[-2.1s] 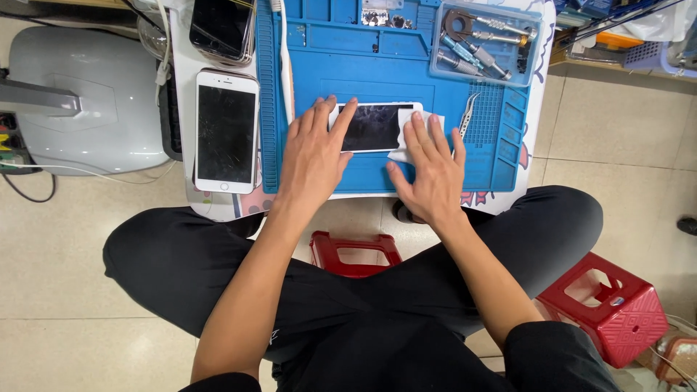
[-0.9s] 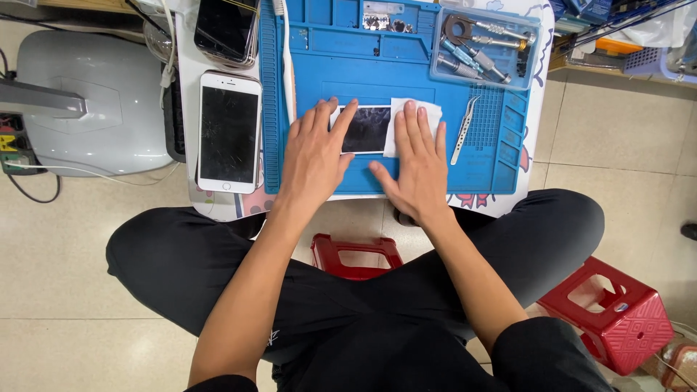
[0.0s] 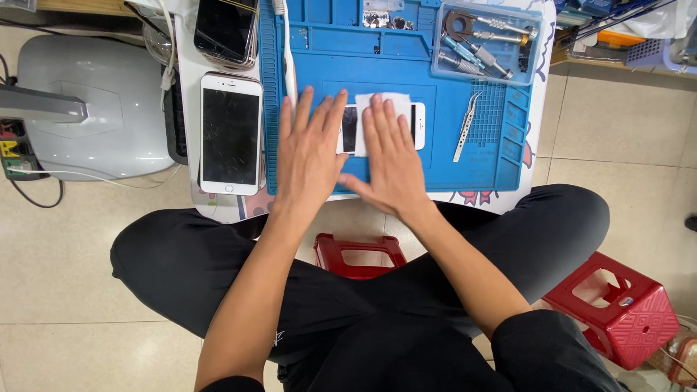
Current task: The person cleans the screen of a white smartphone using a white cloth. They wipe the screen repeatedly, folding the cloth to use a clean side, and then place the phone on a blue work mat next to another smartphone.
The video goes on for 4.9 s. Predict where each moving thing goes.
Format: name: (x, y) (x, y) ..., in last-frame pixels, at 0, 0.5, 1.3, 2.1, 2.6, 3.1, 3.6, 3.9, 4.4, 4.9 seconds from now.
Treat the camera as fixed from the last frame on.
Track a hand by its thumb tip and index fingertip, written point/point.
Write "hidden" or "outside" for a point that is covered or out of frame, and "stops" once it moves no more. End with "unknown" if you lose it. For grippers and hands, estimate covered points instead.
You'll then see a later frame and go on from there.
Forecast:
white cleaning cloth: (382, 123) (371, 136) (358, 124) (388, 117) (347, 112) (350, 103) (354, 118) (362, 143) (371, 140) (383, 133)
left hand: (340, 158)/(345, 92) (336, 158)/(325, 117) (328, 160)/(328, 119) (308, 163)/(328, 131) (311, 170)/(328, 132) (310, 167)/(327, 131) (313, 166)/(329, 132) (315, 159)/(328, 133) stops
right hand: (333, 179)/(364, 109) (334, 196)/(349, 130) (317, 170)/(337, 109) (343, 169)/(370, 101) (311, 186)/(328, 99) (306, 170)/(329, 87) (311, 184)/(334, 99) (321, 212)/(341, 136) (331, 195)/(352, 127) (342, 180)/(363, 120)

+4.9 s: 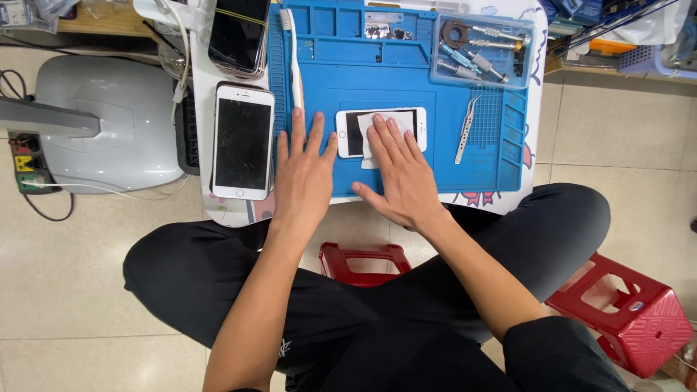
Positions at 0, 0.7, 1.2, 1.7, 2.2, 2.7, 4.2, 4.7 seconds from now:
white cleaning cloth: (387, 139) (393, 129) (404, 130) (402, 126) (363, 136) (374, 137) (420, 122) (409, 125)
left hand: (320, 164)/(335, 140) (317, 168)/(335, 140) (315, 169)/(334, 140) (314, 170)/(335, 141) (316, 176)/(336, 140) (319, 177)/(334, 141) (319, 166)/(334, 141) (343, 170)/(335, 138)
right hand: (349, 185)/(368, 128) (354, 172)/(373, 116) (366, 172)/(386, 117) (356, 168)/(383, 111) (323, 185)/(343, 124) (325, 196)/(352, 128) (368, 163)/(405, 104) (354, 167)/(393, 108)

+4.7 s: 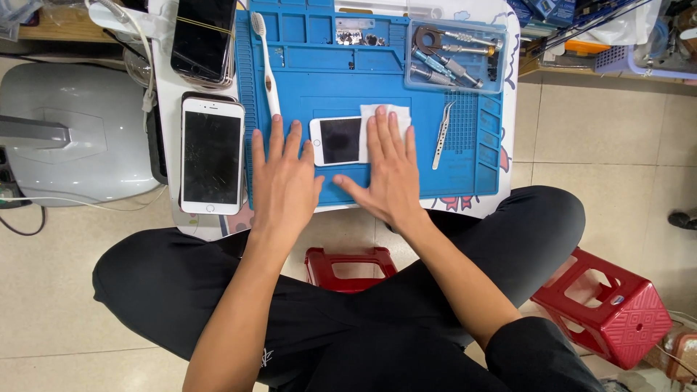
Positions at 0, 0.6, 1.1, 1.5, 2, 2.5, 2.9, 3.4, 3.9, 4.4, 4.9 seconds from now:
white cleaning cloth: (384, 134) (356, 148) (377, 143) (382, 139) (375, 145) (394, 137) (400, 136) (400, 131) (438, 132) (397, 172) (372, 178)
left hand: (319, 181)/(310, 148) (320, 178)/(309, 135) (321, 178)/(310, 135) (321, 177)/(311, 136) (320, 173)/(312, 135) (322, 175)/(313, 137) (335, 173)/(316, 137) (332, 171)/(315, 135) (366, 165)/(353, 128) (385, 182)/(382, 173) (357, 161)/(350, 166)
right hand: (330, 178)/(368, 117) (323, 216)/(336, 143) (337, 199)/(359, 132) (358, 187)/(373, 120) (380, 106)/(373, 150) (402, 99)/(405, 129) (398, 138)/(398, 105) (390, 145)/(400, 109) (444, 125)/(452, 129) (394, 183)/(402, 140) (391, 177)/(364, 172)

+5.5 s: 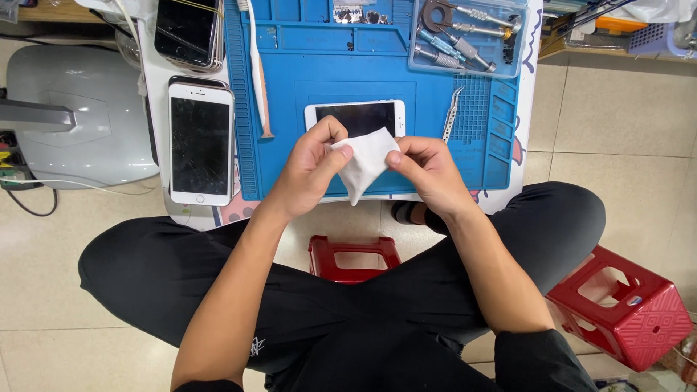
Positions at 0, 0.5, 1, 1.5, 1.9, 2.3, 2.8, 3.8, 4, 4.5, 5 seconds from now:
white cleaning cloth: (365, 161) (379, 142) (369, 132) (374, 140) (369, 144) (367, 139) (367, 138) (367, 138) (368, 140) (367, 136) (363, 132)
left hand: (350, 148)/(345, 151) (358, 150)/(363, 126) (343, 142)/(351, 123) (353, 137)/(351, 137) (351, 132)/(352, 125) (342, 129)/(344, 116) (342, 132)/(339, 110) (335, 123)/(341, 105) (350, 147)/(344, 112) (347, 140)/(340, 102) (345, 136)/(346, 109)
right hand: (384, 152)/(383, 167) (387, 144)/(393, 141) (382, 139)/(387, 126) (390, 135)/(394, 137) (392, 132)/(391, 132) (386, 142)/(389, 120) (388, 142)/(393, 117) (386, 144)/(392, 116) (385, 143)/(390, 118) (390, 142)/(394, 116) (378, 143)/(385, 122)

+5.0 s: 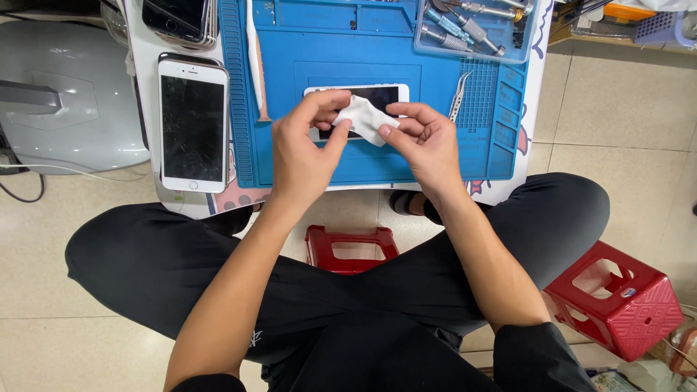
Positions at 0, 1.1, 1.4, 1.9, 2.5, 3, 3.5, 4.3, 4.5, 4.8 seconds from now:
white cleaning cloth: (366, 119) (374, 115) (373, 116) (379, 130) (380, 140) (381, 147) (378, 150) (398, 120) (404, 106) (397, 118)
left hand: (347, 122)/(349, 93) (372, 139)/(390, 126) (373, 140)/(391, 125) (376, 133)/(365, 98) (367, 138)/(371, 113) (370, 137)/(379, 119) (370, 148)/(371, 108) (359, 126)/(359, 98) (346, 142)/(351, 100) (334, 145)/(330, 87)
right hand: (381, 131)/(389, 108) (399, 127)/(393, 101) (397, 126)/(393, 99) (390, 132)/(398, 98) (390, 142)/(397, 103) (381, 140)/(380, 134) (381, 133)/(375, 128) (396, 117)/(396, 113) (409, 106)/(405, 99) (389, 143)/(396, 113)

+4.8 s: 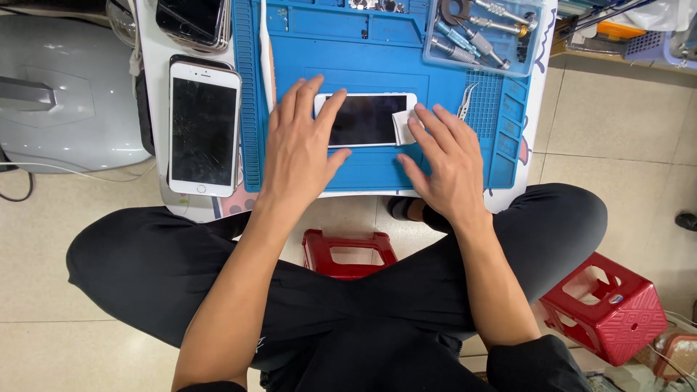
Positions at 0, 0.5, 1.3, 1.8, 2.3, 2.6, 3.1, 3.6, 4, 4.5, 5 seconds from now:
white cleaning cloth: (406, 127) (404, 103) (412, 133) (383, 125) (406, 113) (398, 138) (408, 118) (381, 134) (368, 144) (386, 140) (406, 120)
left hand: (343, 153)/(342, 95) (341, 153)/(345, 86) (343, 154)/(346, 96) (342, 154)/(346, 95) (341, 153)/(345, 96) (342, 152)/(347, 95) (340, 156)/(345, 99) (347, 167)/(348, 106) (337, 181)/(348, 112) (319, 175)/(341, 115) (321, 174)/(341, 115)
right hand: (397, 152)/(406, 123) (377, 138)/(392, 104) (380, 175)/(400, 134) (355, 178)/(369, 127) (376, 164)/(394, 112) (370, 187)/(386, 135) (365, 158)/(397, 114) (341, 189)/(369, 135) (331, 202)/(356, 145) (352, 189)/(375, 138) (357, 169)/(396, 115)

